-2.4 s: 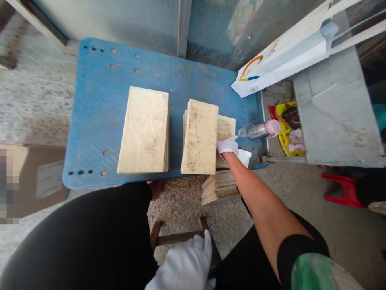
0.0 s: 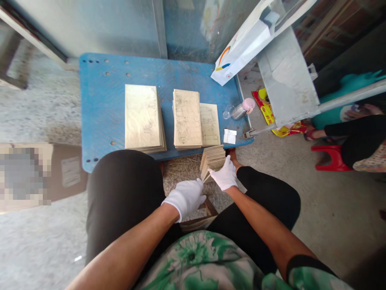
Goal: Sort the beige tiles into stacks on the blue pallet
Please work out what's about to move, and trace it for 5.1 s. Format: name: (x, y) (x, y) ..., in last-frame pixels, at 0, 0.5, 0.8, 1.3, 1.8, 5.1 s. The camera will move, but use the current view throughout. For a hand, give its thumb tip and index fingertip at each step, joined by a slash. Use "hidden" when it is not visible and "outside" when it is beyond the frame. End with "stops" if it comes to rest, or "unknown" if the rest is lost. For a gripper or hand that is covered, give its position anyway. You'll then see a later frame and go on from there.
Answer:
beige tile: (216, 172) (223, 177) (220, 174) (210, 163) (208, 164) (210, 123)
left hand: (204, 196)/(200, 183) (210, 189)/(208, 174) (209, 187)/(208, 188) (215, 178)/(213, 177) (217, 178)/(213, 179) (197, 204)/(194, 192)
right hand: (211, 169)/(230, 155) (216, 180)/(246, 158) (212, 178)/(245, 153) (199, 189)/(228, 161) (195, 186)/(222, 162) (207, 123)/(226, 118)

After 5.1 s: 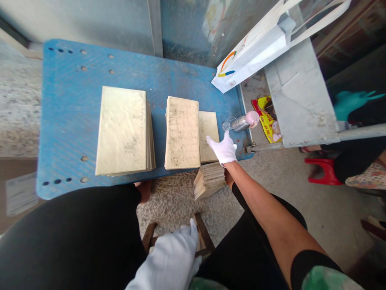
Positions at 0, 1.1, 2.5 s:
left hand: (192, 251)/(189, 231) (197, 246)/(191, 220) (209, 221)/(206, 221)
right hand: (207, 138)/(228, 132) (202, 187)/(228, 174) (219, 216)/(256, 188)

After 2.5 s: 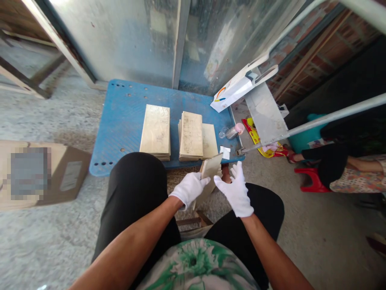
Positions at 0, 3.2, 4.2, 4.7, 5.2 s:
beige tile: (210, 172) (210, 139) stops
beige tile: hidden hidden (210, 180) (216, 180) (219, 174)
left hand: (209, 179)/(207, 184) (203, 205)/(200, 194) (203, 200)/(198, 194) (206, 191)/(202, 181) unknown

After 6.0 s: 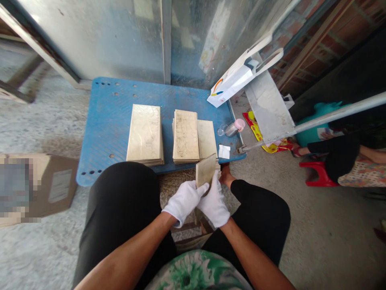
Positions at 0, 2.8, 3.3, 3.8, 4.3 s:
beige tile: (206, 172) (207, 138) stops
left hand: (213, 183)/(211, 184) (198, 221)/(196, 205) (198, 215)/(197, 201) stops
right hand: (197, 191)/(217, 170) (209, 163)/(225, 159) (200, 174)/(223, 165) stops

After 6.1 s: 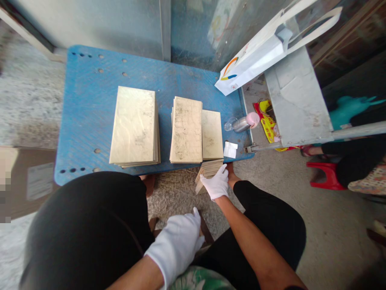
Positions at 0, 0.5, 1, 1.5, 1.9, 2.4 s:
left hand: (198, 235)/(196, 214) (199, 236)/(198, 216) (200, 245)/(199, 222) (212, 265)/(209, 231) (200, 212)/(201, 205) (206, 222)/(204, 218)

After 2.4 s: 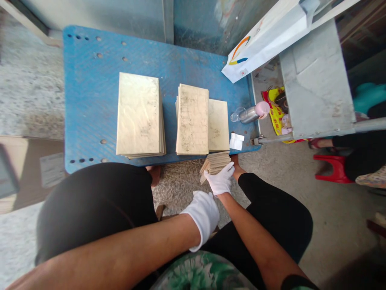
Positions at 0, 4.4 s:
beige tile: (215, 170) (218, 123)
left hand: (212, 211)/(210, 208) (217, 188)/(220, 178)
right hand: (206, 172)/(234, 163) (229, 115)/(227, 127)

